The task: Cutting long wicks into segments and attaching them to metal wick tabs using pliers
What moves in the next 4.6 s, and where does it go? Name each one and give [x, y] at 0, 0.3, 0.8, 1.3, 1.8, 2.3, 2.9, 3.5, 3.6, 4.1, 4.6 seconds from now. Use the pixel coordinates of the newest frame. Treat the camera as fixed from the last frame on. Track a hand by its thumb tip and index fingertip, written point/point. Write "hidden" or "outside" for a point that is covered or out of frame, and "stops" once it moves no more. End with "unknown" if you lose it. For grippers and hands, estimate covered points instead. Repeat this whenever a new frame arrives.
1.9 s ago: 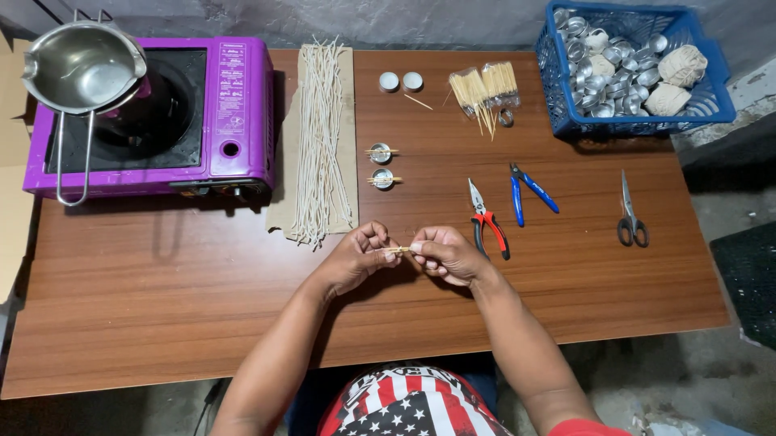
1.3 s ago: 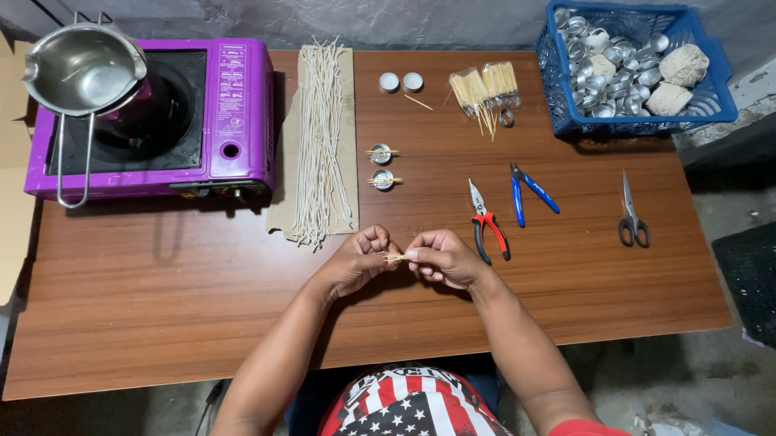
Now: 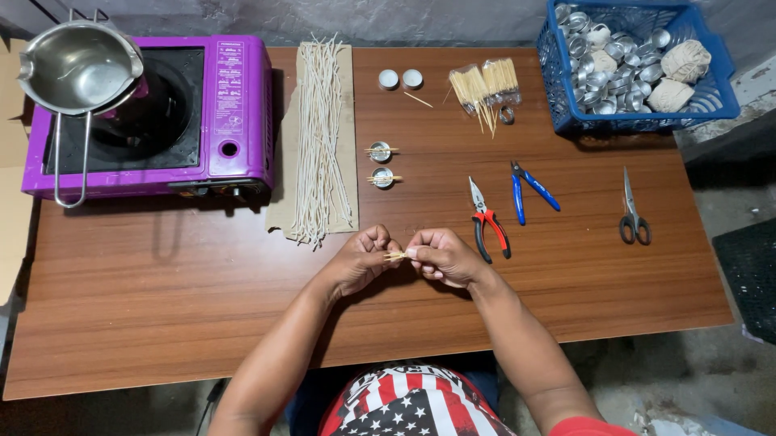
toothpick wick holder with wick: [396, 256] [396, 254] [396, 253] [404, 237] [405, 238] [405, 238] [406, 241] [405, 236] stops
left hand: [398, 257]/[381, 242] [398, 256]/[381, 242] [400, 257]/[381, 243] [390, 238]/[394, 235] [393, 238]/[394, 241] [390, 238]/[393, 242] [395, 240]/[400, 245] [392, 236]/[394, 241] [391, 236]/[393, 241] [387, 234]/[389, 239] [384, 233]/[387, 238]
right hand: [410, 253]/[410, 254] [409, 253]/[410, 253] [409, 250]/[411, 251] [419, 239]/[421, 238] [418, 236]/[418, 235] [418, 234]/[422, 237] [414, 237]/[419, 240] [416, 230]/[420, 234] [416, 229]/[421, 234] [429, 222]/[431, 225] [546, 139]/[550, 132]

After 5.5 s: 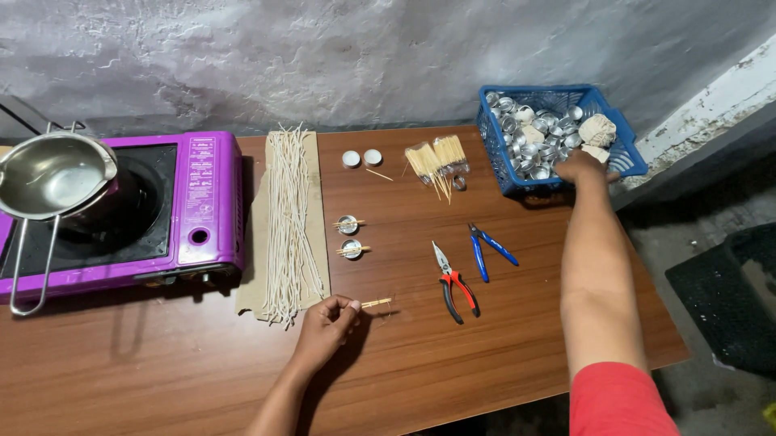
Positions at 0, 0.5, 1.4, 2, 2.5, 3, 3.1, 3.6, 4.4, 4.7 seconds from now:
aluminum tealight cup: hidden [567, 150] [483, 179] [444, 204] [416, 228] [410, 225] [407, 225] [393, 223] [386, 219] [386, 221]
right hand: [560, 168]/[571, 156] [552, 151]/[573, 141] [463, 188]/[479, 166] [442, 216]/[445, 187] [419, 243]/[412, 215] [405, 238]/[412, 214] [401, 236]/[407, 214] [387, 237]/[390, 209] [380, 234]/[382, 208] [384, 237]/[383, 208]

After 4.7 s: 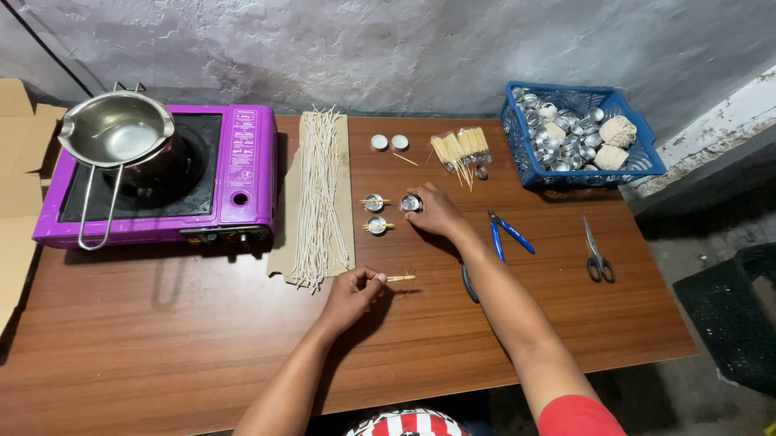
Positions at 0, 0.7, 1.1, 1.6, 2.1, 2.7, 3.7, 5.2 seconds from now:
toothpick wick holder with wick: [399, 277] [399, 278] [400, 277] [400, 277] [401, 278] [401, 279] [396, 272] [410, 200]
right hand: [408, 217]/[409, 190] [408, 198]/[407, 194] [406, 195]/[406, 193] [421, 200]/[409, 189] [413, 215]/[404, 195] [413, 217]/[404, 194] [410, 271]/[409, 271] [427, 198]/[426, 200]

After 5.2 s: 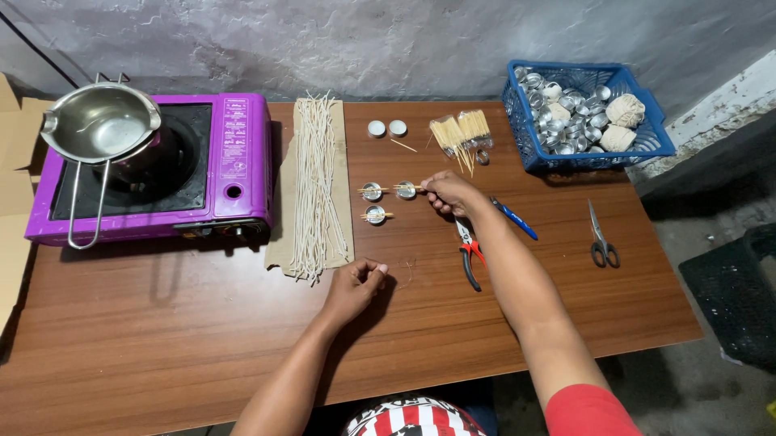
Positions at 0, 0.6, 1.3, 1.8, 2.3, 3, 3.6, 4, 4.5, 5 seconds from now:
left hand: [382, 268]/[385, 272] [383, 270]/[386, 272] [381, 270]/[385, 272] [382, 271]/[385, 273] [382, 270]/[385, 272] [380, 269]/[384, 271] [383, 273]/[386, 274] [390, 284]/[391, 282] [372, 270]/[373, 268] [283, 253]/[284, 248]
right hand: [425, 185]/[424, 186] [424, 186]/[422, 187] [424, 185]/[422, 187] [425, 184]/[422, 185] [424, 184]/[422, 186] [436, 180]/[435, 175] [418, 286]/[413, 271] [422, 292]/[418, 278] stops

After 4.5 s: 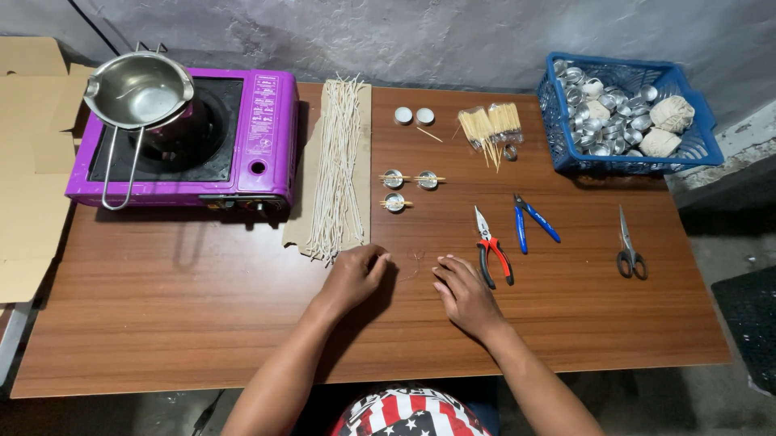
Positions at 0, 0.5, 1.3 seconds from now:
left hand: [387, 259]/[387, 256] [301, 233]/[303, 229] [309, 245]/[305, 244]

